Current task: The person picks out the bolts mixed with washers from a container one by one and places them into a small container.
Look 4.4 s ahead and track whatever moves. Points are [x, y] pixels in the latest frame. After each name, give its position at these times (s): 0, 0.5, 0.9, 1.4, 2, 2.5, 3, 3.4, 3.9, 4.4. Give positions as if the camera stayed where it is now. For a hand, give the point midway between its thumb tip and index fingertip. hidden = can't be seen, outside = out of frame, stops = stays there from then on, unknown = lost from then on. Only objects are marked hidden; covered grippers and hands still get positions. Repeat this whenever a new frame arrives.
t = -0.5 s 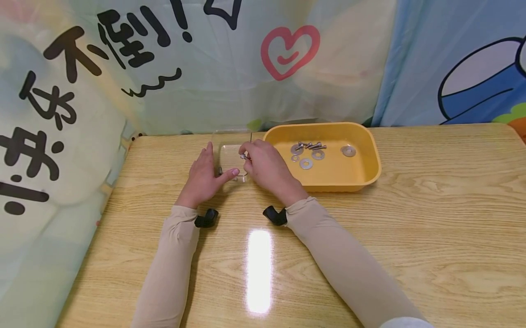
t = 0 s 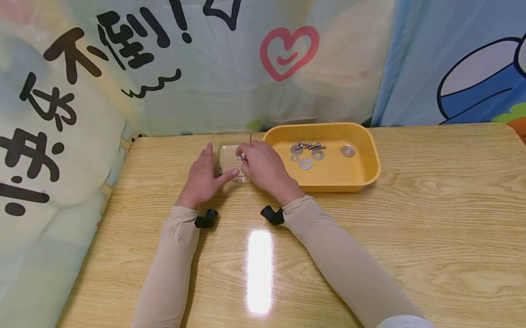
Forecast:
short silver bolt: [240, 159] [240, 162] [235, 164] [229, 167] [221, 171] stops
right hand: [260, 159] [261, 161] [261, 160] [263, 159] [272, 156] [280, 153] [287, 153] [293, 152] [303, 150] [312, 148]

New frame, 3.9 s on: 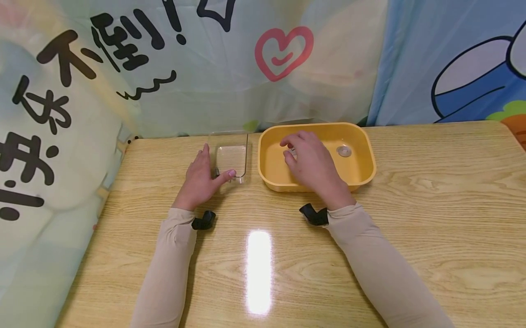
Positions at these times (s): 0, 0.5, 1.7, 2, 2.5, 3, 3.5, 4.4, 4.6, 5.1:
right hand: [299, 150] [308, 148] [322, 148] [323, 148] [324, 149] [324, 151] [325, 156] [327, 159] [325, 159] [321, 155]

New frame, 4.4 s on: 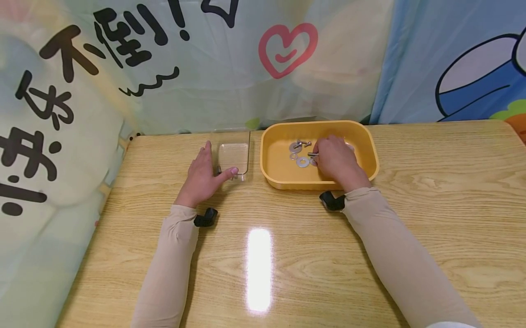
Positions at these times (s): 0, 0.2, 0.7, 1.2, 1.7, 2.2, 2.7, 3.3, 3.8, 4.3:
long silver bolt: [314, 154] [313, 155] [308, 151] [299, 149] [290, 150] [273, 152] [261, 151] [243, 155] [240, 158] [239, 160]
right hand: [329, 158] [327, 158] [324, 154] [315, 151] [307, 153] [290, 155] [279, 154] [263, 157] [260, 158] [260, 160]

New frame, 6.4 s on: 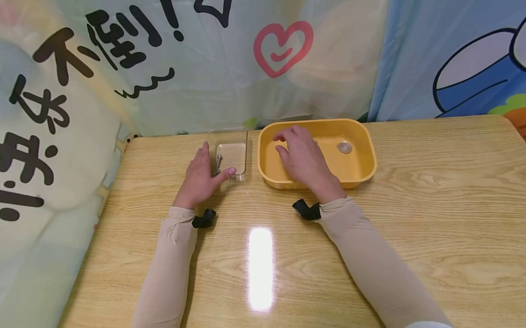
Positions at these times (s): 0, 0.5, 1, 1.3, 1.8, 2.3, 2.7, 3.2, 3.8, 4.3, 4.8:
thin silver bolt: [310, 144] [310, 144] [310, 144] [310, 144] [310, 144] [310, 144] [310, 144] [310, 144] [307, 148] [307, 153] [306, 156]
right hand: [292, 146] [301, 144] [306, 143] [313, 143] [319, 143] [320, 145] [320, 147] [320, 148] [323, 153] [323, 157] [324, 158]

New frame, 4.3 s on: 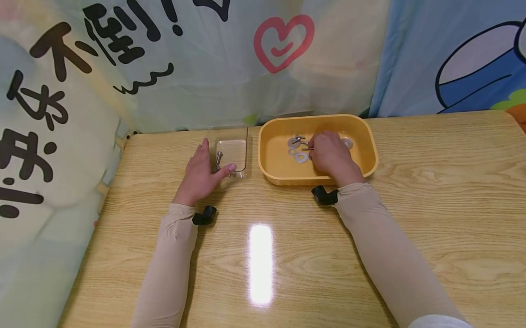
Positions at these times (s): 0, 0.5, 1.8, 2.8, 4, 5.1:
thin silver bolt: [307, 149] [306, 152] [299, 144] [286, 142] [259, 146] [239, 153]
right hand: [324, 153] [325, 155] [318, 146] [306, 146] [280, 149] [262, 153]

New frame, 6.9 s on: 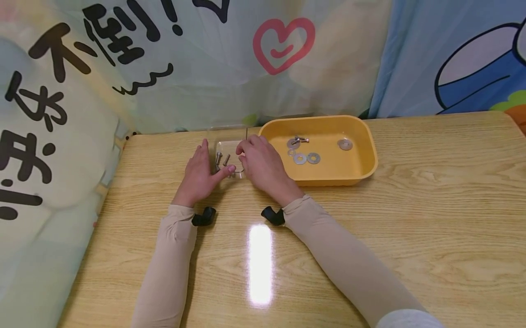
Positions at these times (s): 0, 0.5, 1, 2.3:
right hand: [259, 156] [264, 154] [272, 151] [294, 142]

